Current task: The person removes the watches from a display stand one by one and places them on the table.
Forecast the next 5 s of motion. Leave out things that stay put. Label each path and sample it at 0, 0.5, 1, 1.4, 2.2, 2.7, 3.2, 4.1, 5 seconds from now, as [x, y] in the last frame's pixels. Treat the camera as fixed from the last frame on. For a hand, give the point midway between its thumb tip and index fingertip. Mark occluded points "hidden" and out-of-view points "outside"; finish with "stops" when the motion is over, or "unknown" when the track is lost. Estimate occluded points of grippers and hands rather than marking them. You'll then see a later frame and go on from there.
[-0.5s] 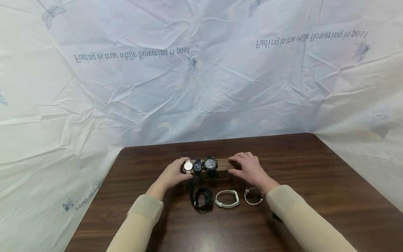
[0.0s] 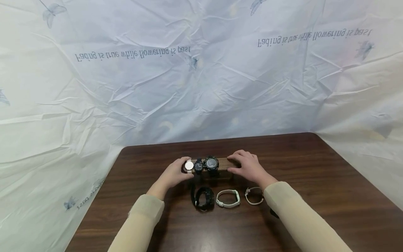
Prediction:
white-faced watch with pale pink strap: [189, 166] [189, 166] [189, 166] [189, 165] [190, 165] [190, 166] [184, 166] [174, 176] [178, 190]
left hand: [193, 168] [193, 168] [193, 168] [194, 167] [193, 167] [192, 167] [187, 168] [177, 178] [180, 192]

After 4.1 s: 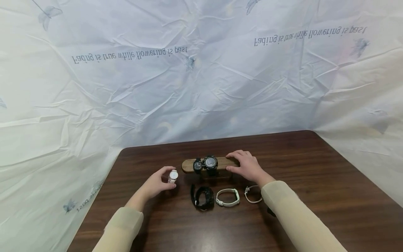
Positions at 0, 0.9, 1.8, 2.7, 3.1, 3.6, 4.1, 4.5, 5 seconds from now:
white-faced watch with pale pink strap: [173, 176] [177, 190] [179, 196] stops
left hand: [176, 178] [179, 192] [184, 199] [182, 190] [182, 179] [181, 168] [191, 165] [195, 166] [200, 167]

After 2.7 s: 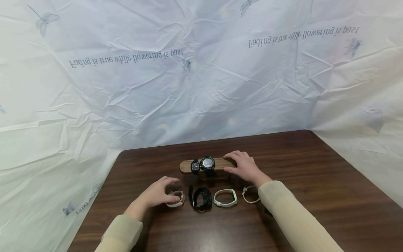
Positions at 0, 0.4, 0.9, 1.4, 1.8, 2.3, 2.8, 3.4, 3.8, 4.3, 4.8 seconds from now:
small black square digital watch: [195, 167] [195, 167] [195, 167] [195, 167] [195, 167] [195, 167] [195, 167] [190, 167] [187, 167] [186, 167] [181, 167]
left hand: [180, 191] [180, 180] [178, 169] [188, 166] [192, 167] [198, 168] [199, 167] [194, 168] [191, 168] [192, 168] [185, 168]

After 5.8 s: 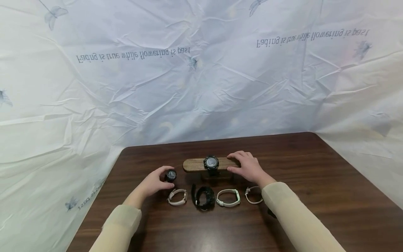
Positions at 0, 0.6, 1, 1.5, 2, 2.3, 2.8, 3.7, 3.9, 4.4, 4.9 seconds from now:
small black square digital watch: [171, 176] [166, 183] [160, 186] [161, 192] [162, 195] stops
left hand: [173, 178] [168, 185] [163, 191] [164, 195] [166, 199] [165, 199] [164, 184] [179, 168] [184, 166] [195, 165] [203, 164]

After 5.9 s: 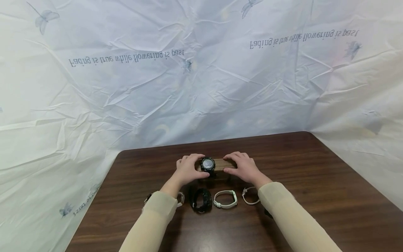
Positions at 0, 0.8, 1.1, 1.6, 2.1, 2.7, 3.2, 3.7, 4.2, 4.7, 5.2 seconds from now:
large black round sports watch: [208, 165] [204, 165] [200, 165] [195, 167] [191, 167] [192, 167] [188, 167] [186, 166] [181, 167] [176, 167] [169, 169]
left hand: [208, 165] [204, 165] [200, 166] [195, 167] [191, 168] [193, 168] [189, 168] [186, 167] [182, 167] [177, 167] [170, 169]

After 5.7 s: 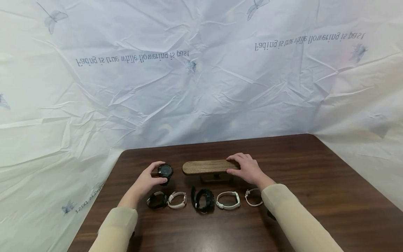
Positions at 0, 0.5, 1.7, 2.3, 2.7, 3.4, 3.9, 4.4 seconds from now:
large black round sports watch: [165, 172] [160, 175] [145, 185] [140, 190] [140, 194] [139, 197] stops
left hand: [165, 172] [161, 175] [145, 186] [142, 192] [142, 195] [142, 198] stops

